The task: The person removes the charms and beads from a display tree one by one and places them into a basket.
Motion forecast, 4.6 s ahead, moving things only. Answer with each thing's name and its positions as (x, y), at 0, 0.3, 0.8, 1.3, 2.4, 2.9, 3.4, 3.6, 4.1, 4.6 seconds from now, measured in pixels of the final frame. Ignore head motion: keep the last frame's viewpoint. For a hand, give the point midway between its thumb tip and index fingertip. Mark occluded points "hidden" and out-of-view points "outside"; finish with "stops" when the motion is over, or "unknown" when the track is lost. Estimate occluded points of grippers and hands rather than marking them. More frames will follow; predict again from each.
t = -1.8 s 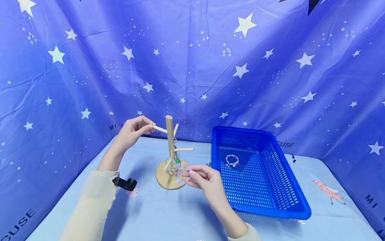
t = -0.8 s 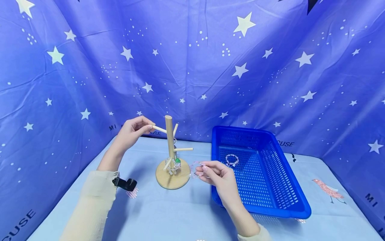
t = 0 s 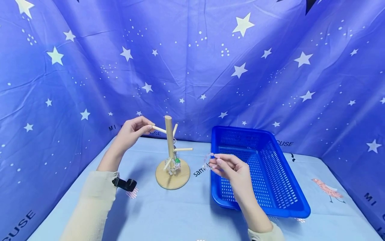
small lilac bead bracelet: (209, 161) (217, 156) (227, 140) (232, 126) (242, 151) (246, 152) stops
right hand: (219, 158) (226, 153) (236, 136) (241, 122) (250, 148) (254, 150) (256, 142) (257, 138) (255, 128) (248, 125)

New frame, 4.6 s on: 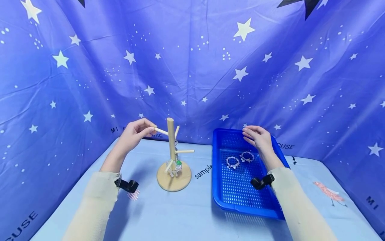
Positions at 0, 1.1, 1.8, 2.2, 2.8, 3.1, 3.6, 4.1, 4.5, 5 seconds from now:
right hand: (249, 128) (219, 140) (200, 157) (194, 165) (183, 172) (180, 174) stops

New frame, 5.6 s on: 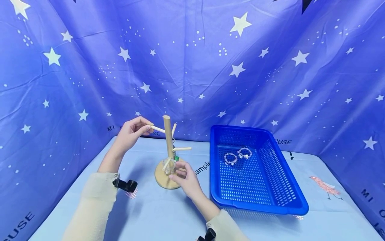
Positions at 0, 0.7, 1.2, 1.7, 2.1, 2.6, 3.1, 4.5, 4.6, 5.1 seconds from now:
large clear bead bracelet: (170, 167) (169, 169) (168, 171) (167, 173) (167, 174) (166, 175) (166, 177) (170, 178) (170, 177) (173, 175)

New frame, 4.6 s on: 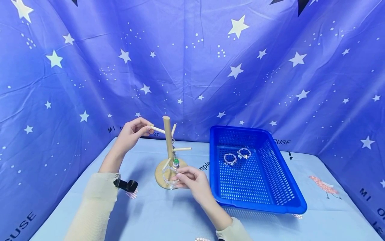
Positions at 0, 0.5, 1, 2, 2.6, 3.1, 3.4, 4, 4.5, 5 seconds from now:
large clear bead bracelet: (170, 177) (173, 175) (177, 173) (186, 170) (194, 167) (200, 164) (206, 162) (217, 156) (229, 140) (235, 127)
right hand: (178, 175) (181, 173) (185, 171) (195, 168) (203, 166) (211, 163) (216, 162) (228, 157) (241, 140) (245, 125)

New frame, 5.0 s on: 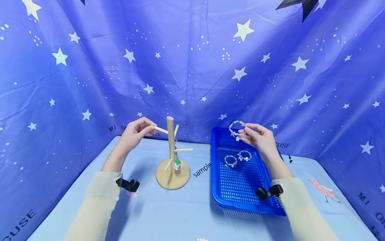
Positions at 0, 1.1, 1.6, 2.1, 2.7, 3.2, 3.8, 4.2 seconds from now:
large clear bead bracelet: (238, 129) (243, 167) stops
right hand: (247, 127) (249, 166) (251, 162) (249, 152) (243, 146) (235, 146) (222, 146) (217, 146)

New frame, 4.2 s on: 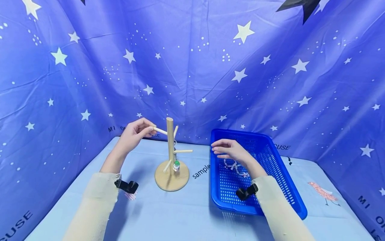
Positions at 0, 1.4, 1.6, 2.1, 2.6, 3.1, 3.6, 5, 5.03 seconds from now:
key ring with dark green charm: (175, 147) (175, 147) (175, 147) (175, 147) (175, 147) (175, 147) (175, 146) (181, 131) (181, 130)
right hand: (216, 147) (199, 145) (196, 144) (187, 145) (181, 144) (179, 144) (177, 144) (185, 125) (185, 124)

